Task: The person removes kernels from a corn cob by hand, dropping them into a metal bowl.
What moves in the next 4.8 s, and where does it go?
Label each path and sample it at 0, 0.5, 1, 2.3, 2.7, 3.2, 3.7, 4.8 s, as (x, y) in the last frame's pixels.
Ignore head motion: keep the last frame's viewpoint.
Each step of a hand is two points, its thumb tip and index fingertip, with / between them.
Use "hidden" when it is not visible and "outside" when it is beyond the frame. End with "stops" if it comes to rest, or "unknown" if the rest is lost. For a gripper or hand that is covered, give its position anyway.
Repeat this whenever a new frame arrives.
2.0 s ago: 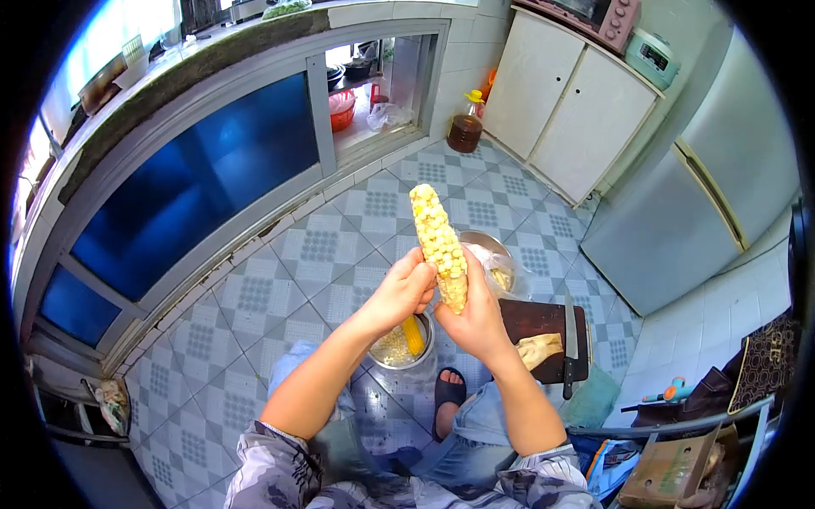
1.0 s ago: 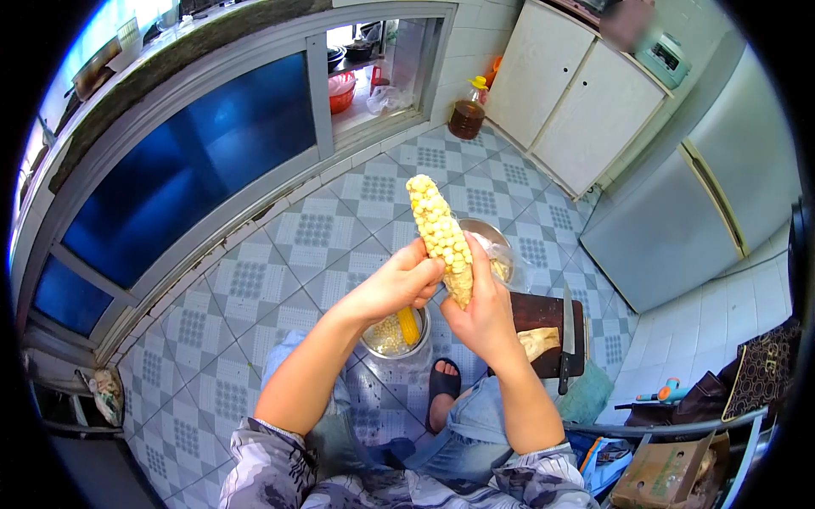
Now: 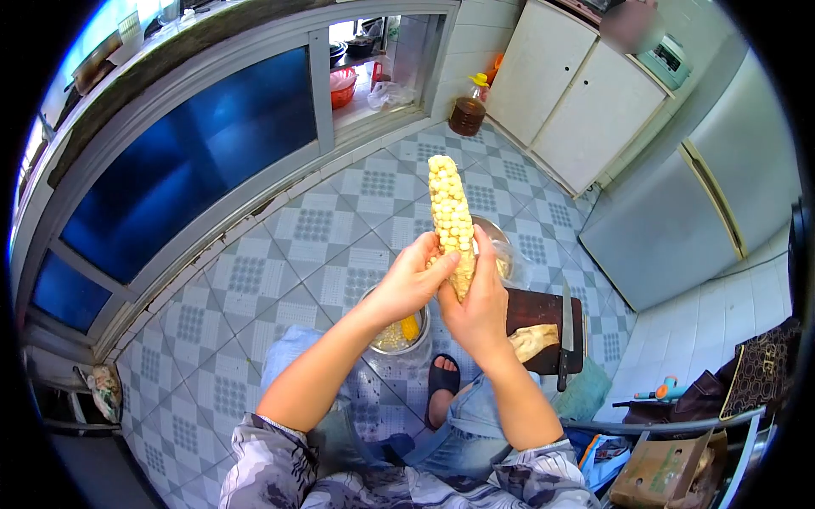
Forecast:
pale yellow corn cob: (452, 227) (454, 230) (454, 231) (455, 231) (446, 235) (450, 234) (443, 238) (517, 246)
left hand: (459, 252)/(460, 242) (439, 263)/(459, 254) (445, 259)/(460, 258) (441, 260)/(459, 256) (435, 254)/(451, 258) (434, 253)/(452, 251) (433, 250)/(447, 252) (414, 328)/(413, 338)
right hand: (449, 278)/(483, 229) (441, 287)/(466, 235) (446, 284)/(479, 230) (455, 288)/(482, 226) (454, 292)/(474, 228) (454, 295)/(468, 233) (451, 297)/(463, 234) (501, 278)/(505, 255)

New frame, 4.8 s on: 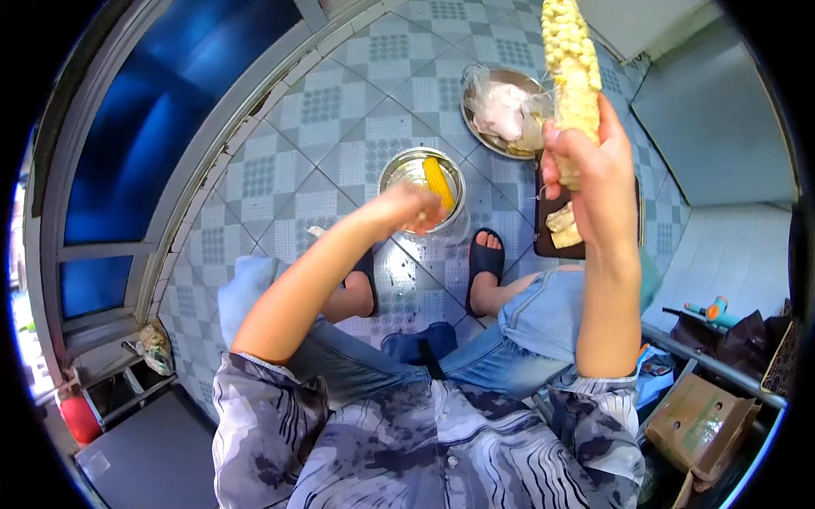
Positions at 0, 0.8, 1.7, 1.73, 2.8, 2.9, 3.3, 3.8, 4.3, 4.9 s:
pale yellow corn cob: (574, 83) (646, 128) (575, 82) (570, 82) (474, 55) (477, 53) (478, 57) (481, 60) (477, 63) (475, 67)
left hand: (439, 204)/(439, 217) (457, 284)/(453, 281) (393, 173)/(409, 171) (389, 169)/(408, 166) (487, 84)/(496, 70) (475, 88)/(493, 77) (471, 90)/(493, 81) (470, 91)/(495, 79) (466, 81)/(486, 88) (457, 97)/(479, 87)
right hand: (554, 130)/(555, 97) (631, 162)/(635, 146) (559, 120)/(566, 89) (558, 118)/(563, 87) (485, 142)/(498, 70) (484, 148)/(491, 75) (491, 143)/(510, 66) (495, 146)/(512, 73) (494, 150)/(514, 69) (489, 152)/(513, 70)

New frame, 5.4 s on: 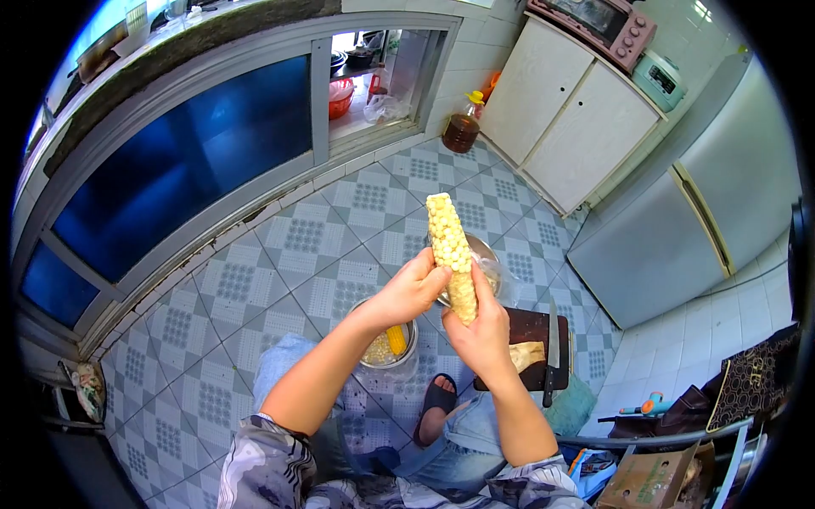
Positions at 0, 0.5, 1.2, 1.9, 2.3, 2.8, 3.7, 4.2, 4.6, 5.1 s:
left hand: (450, 266)/(458, 265) (435, 273)/(452, 262) (442, 261)/(453, 268) (444, 268)/(446, 272) (439, 270)/(446, 274) (447, 273)/(451, 272) (452, 274)/(459, 272) (453, 273)/(458, 272) (446, 275)/(459, 272) (447, 278)/(460, 273)

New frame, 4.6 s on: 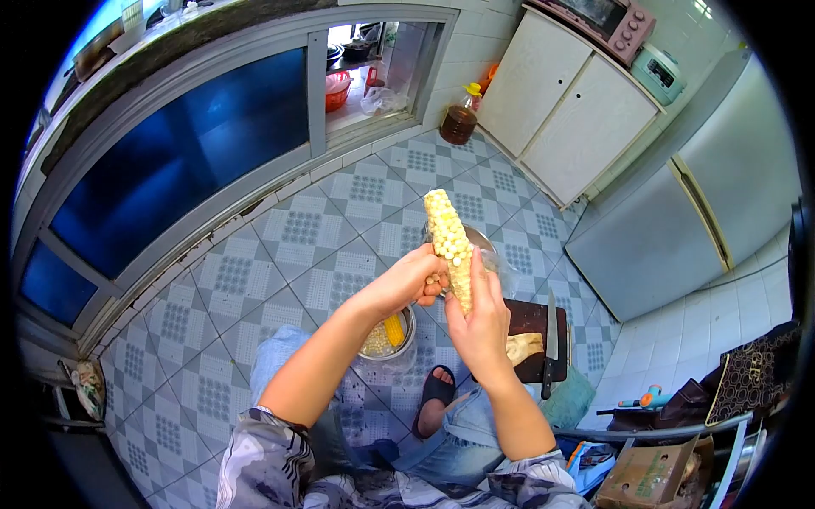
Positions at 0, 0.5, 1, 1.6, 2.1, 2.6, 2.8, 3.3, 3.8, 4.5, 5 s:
handful of corn kernels: hidden hidden (441, 278) (435, 271) (430, 277) (433, 274) (434, 274) (433, 272) (434, 273) (443, 273) (428, 289)
left hand: (442, 263)/(455, 260) (443, 267)/(456, 261) (443, 258)/(459, 264) (437, 252)/(456, 256) (436, 257)/(450, 258) (443, 249)/(449, 260) (441, 255)/(447, 264) (435, 249)/(448, 259) (432, 253)/(447, 260) (436, 242)/(448, 259) (438, 261)/(442, 268)
right hand: (453, 297)/(482, 249) (454, 298)/(479, 248) (458, 300)/(479, 248) (455, 295)/(482, 245) (453, 298)/(477, 247) (460, 294)/(479, 245) (456, 296)/(474, 245) (457, 297)/(476, 246) (454, 298)/(474, 247) (467, 285)/(472, 252) (459, 291)/(471, 256)

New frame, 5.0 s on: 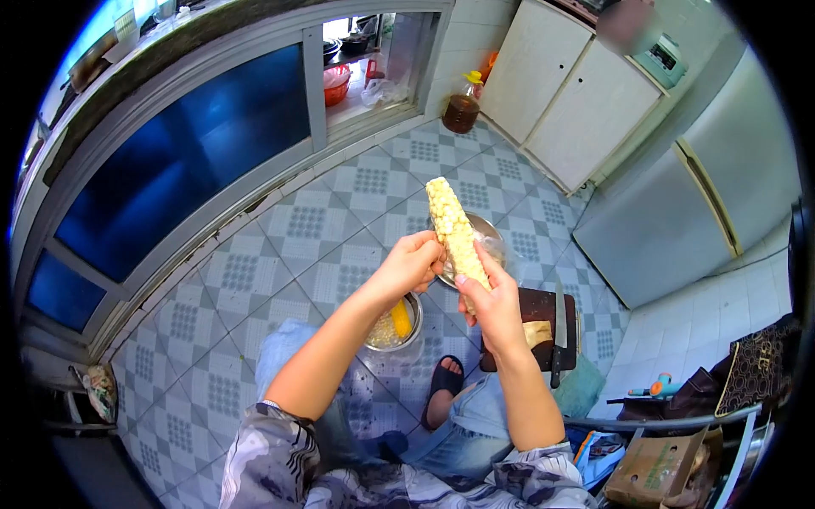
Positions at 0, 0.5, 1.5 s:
pale yellow corn cob: (458, 243) (465, 252) (500, 217)
handful of corn kernels: (424, 276) (419, 286) (442, 332)
left hand: (438, 248)/(442, 256) (413, 272)/(416, 278) (425, 207)/(432, 224)
right hand: (459, 278)/(472, 242) (473, 279)/(467, 250) (495, 259)/(519, 226)

